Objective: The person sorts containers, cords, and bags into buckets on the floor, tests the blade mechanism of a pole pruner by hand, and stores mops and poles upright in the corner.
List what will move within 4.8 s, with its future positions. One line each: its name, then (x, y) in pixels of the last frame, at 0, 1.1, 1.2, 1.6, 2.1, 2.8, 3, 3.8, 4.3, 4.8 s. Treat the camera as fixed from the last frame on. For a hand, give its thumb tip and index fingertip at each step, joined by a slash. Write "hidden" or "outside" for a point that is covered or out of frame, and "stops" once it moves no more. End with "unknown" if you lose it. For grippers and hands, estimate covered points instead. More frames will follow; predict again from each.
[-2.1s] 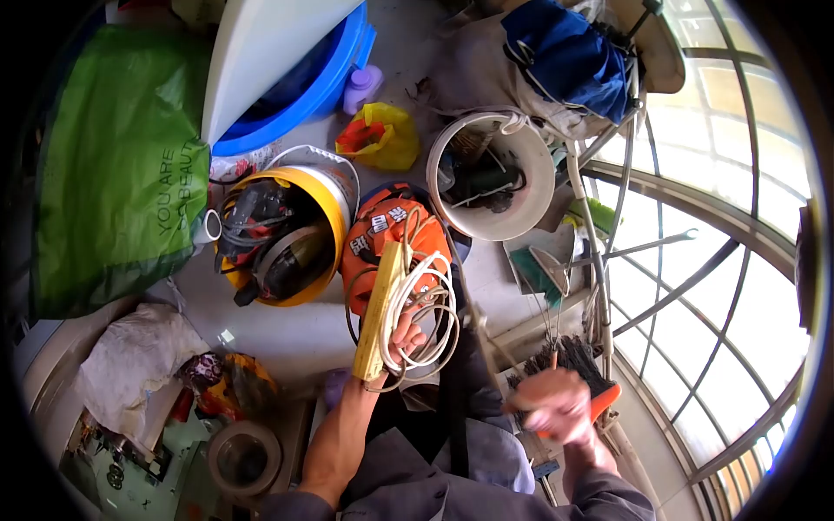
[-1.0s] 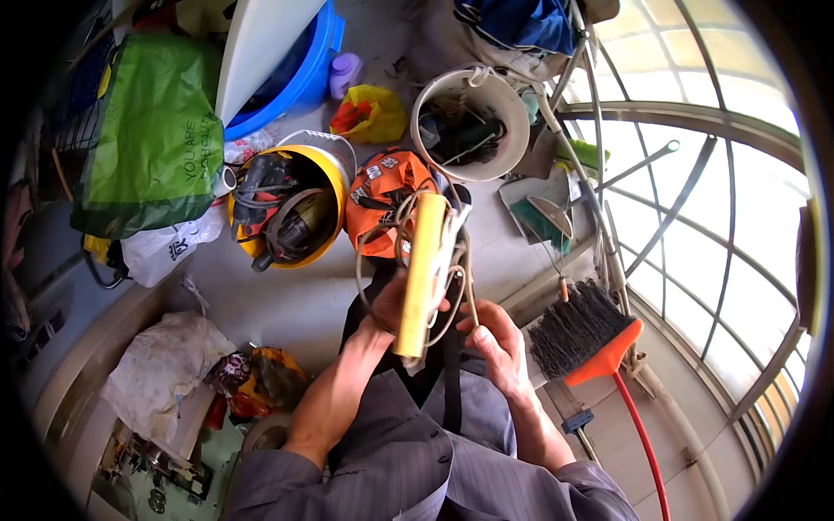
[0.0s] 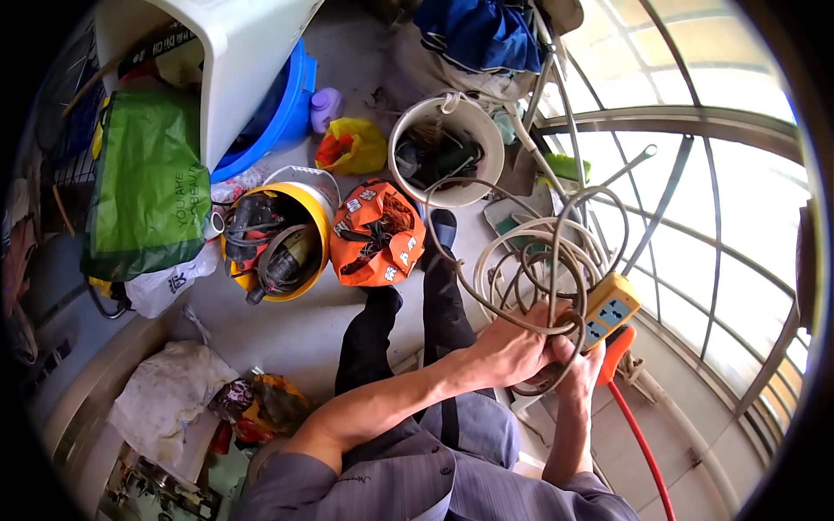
yellow power strip with coiled cord: (594, 313) (480, 185) (470, 177) (456, 153) (425, 148) (425, 148) (425, 148) hidden hidden hidden
orange bag with white characters: (378, 234) (378, 234) (378, 234) (378, 234) (378, 234) (404, 249) (468, 241) (449, 146) (448, 152) (451, 154)
orange bag with black straps: hidden hidden hidden hidden hidden (358, 212) (358, 212) (358, 212) (358, 212) (367, 230)
left hand: (558, 345)/(571, 306) (466, 220)/(453, 207) (466, 218)/(452, 205) (454, 225)/(440, 215) (358, 265)/(338, 260) (378, 298)/(375, 300) (440, 295)/(436, 287) (423, 163)/(416, 167) (426, 207)/(414, 201) (340, 254)/(351, 265)
right hand: (558, 336)/(574, 312) (471, 176)/(474, 175) (461, 167)/(463, 170) (447, 150)/(467, 131) (431, 177)/(436, 162) (454, 248)/(451, 236) (526, 228)/(526, 248) (451, 150)/(460, 121) (472, 155)/(479, 132) (373, 206)/(391, 195)

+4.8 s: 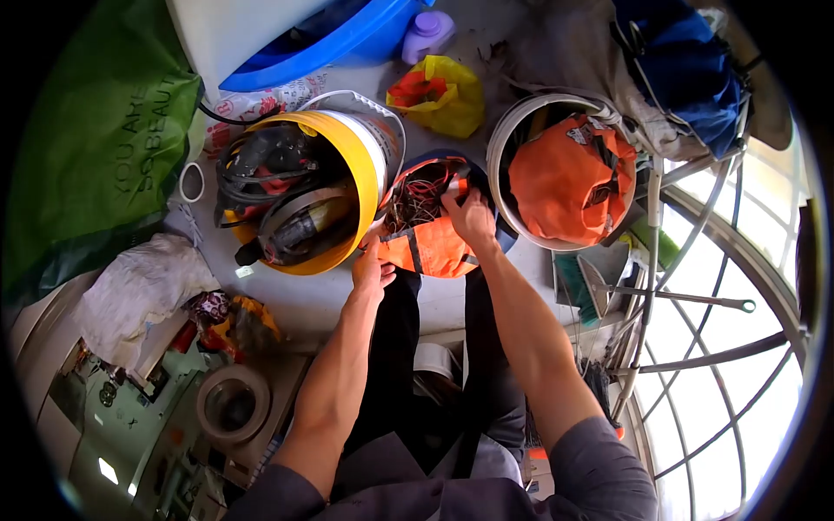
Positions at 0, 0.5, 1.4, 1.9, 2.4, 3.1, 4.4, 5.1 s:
orange bag with black straps: (425, 224) (412, 279) (411, 302) (436, 212) (438, 216) (429, 221) (436, 244) (436, 244)
yellow bag with red handles: (437, 95) (437, 95) (437, 95) (437, 95) (437, 95) (436, 93) (455, 240) (449, 197)
left hand: (376, 234)/(385, 249) (393, 317)/(391, 311) (403, 345)/(404, 329) (428, 260)/(410, 219) (426, 249)/(424, 235) (398, 252)/(390, 234) (402, 273)/(412, 260) (429, 233)/(431, 200)
right hand: (445, 193)/(471, 185) (442, 301)/(437, 281) (451, 329)/(446, 321) (429, 271)/(439, 242) (447, 277)/(463, 241) (426, 128)/(428, 118) (465, 297)/(499, 253) (438, 223)/(450, 198)

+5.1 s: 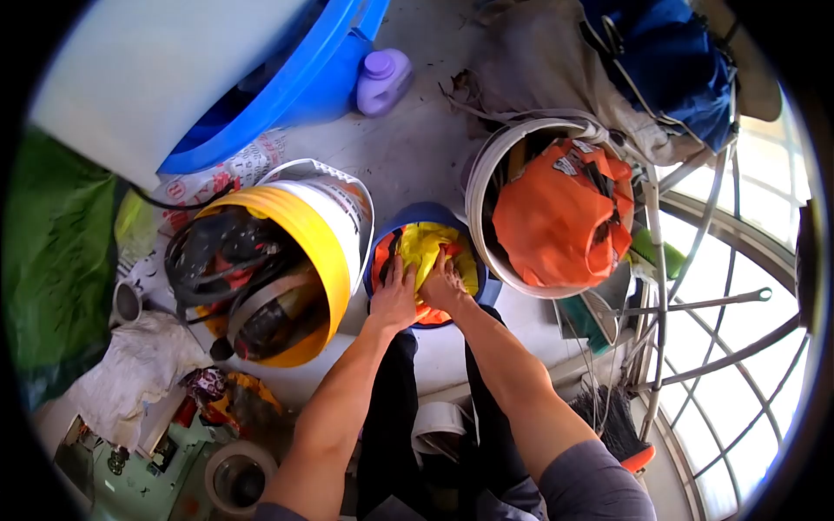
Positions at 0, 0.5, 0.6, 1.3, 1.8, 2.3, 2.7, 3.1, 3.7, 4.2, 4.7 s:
short white cord: hidden hidden hidden hidden (471, 79) (481, 85) (490, 203) (455, 390) (409, 353) (442, 247) hidden
left hand: (414, 299)/(411, 263) (416, 303)/(400, 257) (420, 293)/(401, 254) (456, 146)/(452, 142) (488, 90)/(470, 71) (487, 105)/(482, 98) (443, 235)/(442, 227) (449, 400)/(460, 394) (366, 396)/(370, 370) (337, 413)/(338, 401) (284, 347)/(298, 342)
right hand: (423, 286)/(432, 256) (487, 303)/(492, 285) (546, 293)/(544, 298) (584, 271)/(590, 258) (585, 269)/(597, 248) (583, 268)/(597, 249) (574, 309)/(588, 296) (456, 410)/(454, 394) (439, 376)/(435, 366) (457, 277)/(470, 254) (542, 307)/(537, 300)

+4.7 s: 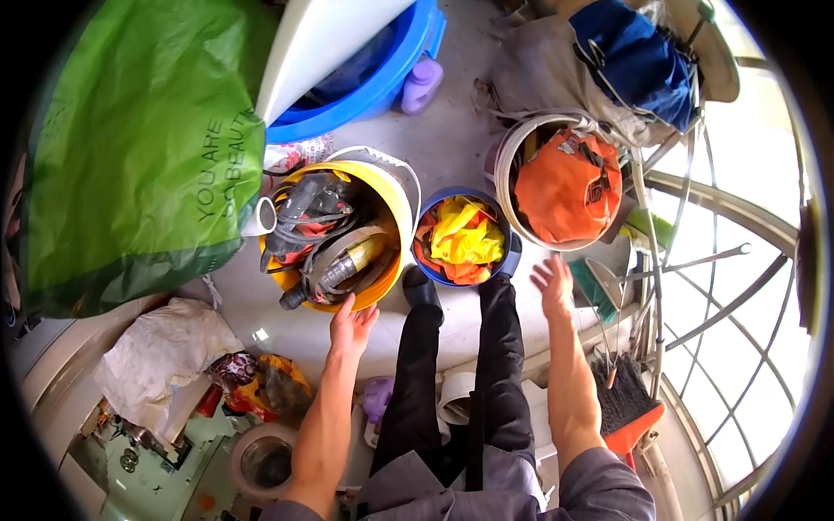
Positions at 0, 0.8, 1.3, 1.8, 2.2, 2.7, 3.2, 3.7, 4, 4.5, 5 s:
yellow and white bucket of power tools: (336, 234) (344, 267) (350, 295) (352, 295) (350, 296) (353, 293) (349, 283) stops
small blue bucket: (461, 237) (461, 237) (461, 237) (461, 237) (467, 243) (476, 264) (547, 352) (627, 245) (643, 215) (608, 196) (614, 206)
white and red bucket: (556, 182) (556, 179) (555, 181) (554, 163) stops
left hand: (347, 297)/(358, 294) (344, 333)/(344, 323) (337, 348)/(337, 344) (340, 346)/(330, 336) (336, 348)/(334, 341) (340, 348)/(340, 342) (347, 361)/(352, 362) (560, 244)/(528, 191) (616, 180)/(587, 152) (558, 164)/(543, 155) (567, 175)/(552, 166)
right hand: (556, 256)/(551, 255) (574, 226)/(567, 223) (573, 227)/(565, 222) (553, 248)/(540, 248) (492, 262)/(506, 258) (505, 297)/(512, 292) (579, 391)/(579, 375) (667, 278)/(665, 254) (678, 235)/(675, 213) (651, 222)/(650, 209) (652, 219)/(652, 209)

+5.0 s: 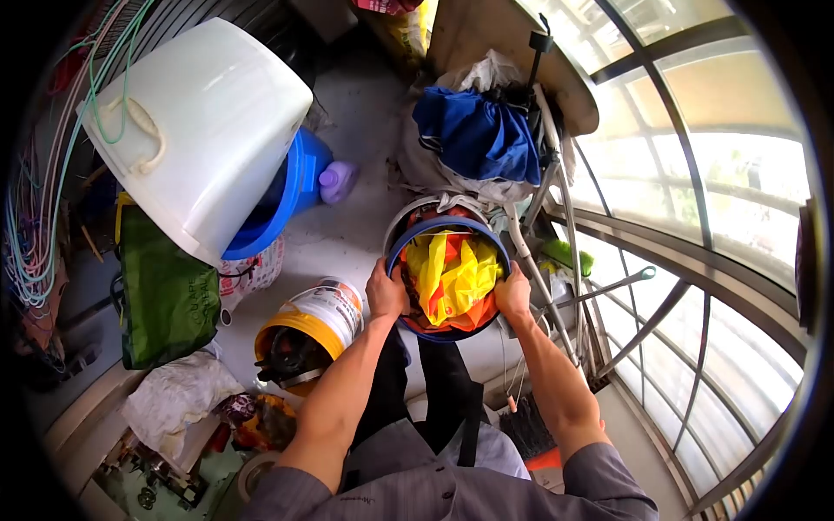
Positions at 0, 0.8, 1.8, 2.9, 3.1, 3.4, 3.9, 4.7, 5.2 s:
small blue bucket: (448, 277) (433, 274) (369, 239) stops
white and red bucket: (443, 216) (443, 216) (443, 235) (379, 200) (377, 201) (377, 203) (380, 202) (383, 200) (391, 201)
pale green and navy folded umbrellas: hidden hidden hidden (439, 220) (439, 220) (441, 225) (466, 236) (434, 286) (440, 317)
left hand: (398, 265)/(390, 259) (393, 275)/(378, 254) (397, 234)/(389, 227) (342, 297)/(341, 293) (336, 299)/(334, 294) (332, 297)/(328, 292) (334, 299)/(329, 292) (335, 306)/(330, 296) (399, 334)/(398, 320)
right hand: (500, 276)/(505, 265) (484, 292)/(497, 266) (479, 277)/(476, 276) (445, 202)/(445, 199) (453, 230)/(466, 213) (438, 210)/(443, 205) (475, 228)/(474, 219) (444, 291)/(443, 272) (448, 329)/(461, 310)

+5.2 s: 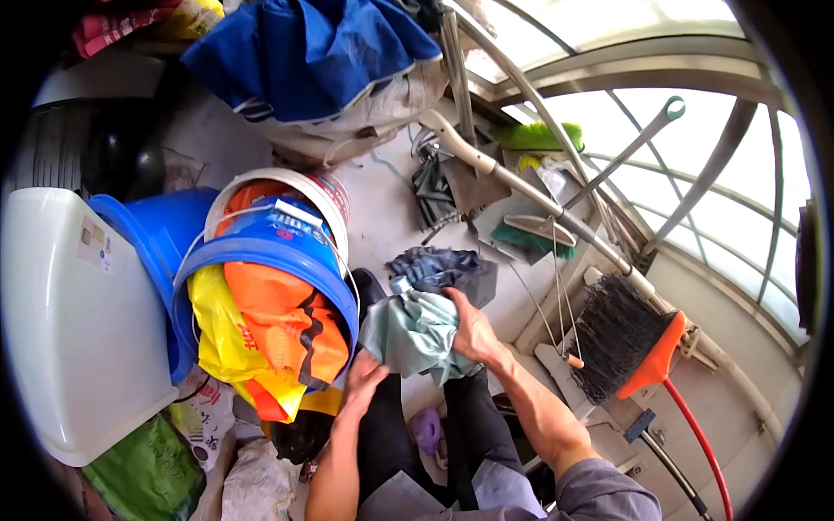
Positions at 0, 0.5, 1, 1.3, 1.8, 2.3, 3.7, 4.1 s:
pale green and navy folded umbrellas: (425, 313) (410, 329) (413, 305) (417, 307) (439, 372) (436, 415) (269, 439) (244, 473)
dark gray folded umbrella: (434, 185) (434, 185) (434, 190) (435, 187) (424, 273) (520, 299) outside outside
left hand: (387, 364)/(379, 341) (393, 346)/(390, 334) (409, 324)/(406, 309) (412, 321)/(410, 310) (424, 395)/(418, 369) (412, 447)/(405, 419) (362, 502)/(369, 483) (308, 504)/(315, 482)
right hand: (442, 327)/(446, 291) (423, 265)/(422, 249) (429, 158)/(434, 143) (420, 204)/(416, 199) (445, 284)/(436, 260) (570, 329)/(579, 312) outside outside

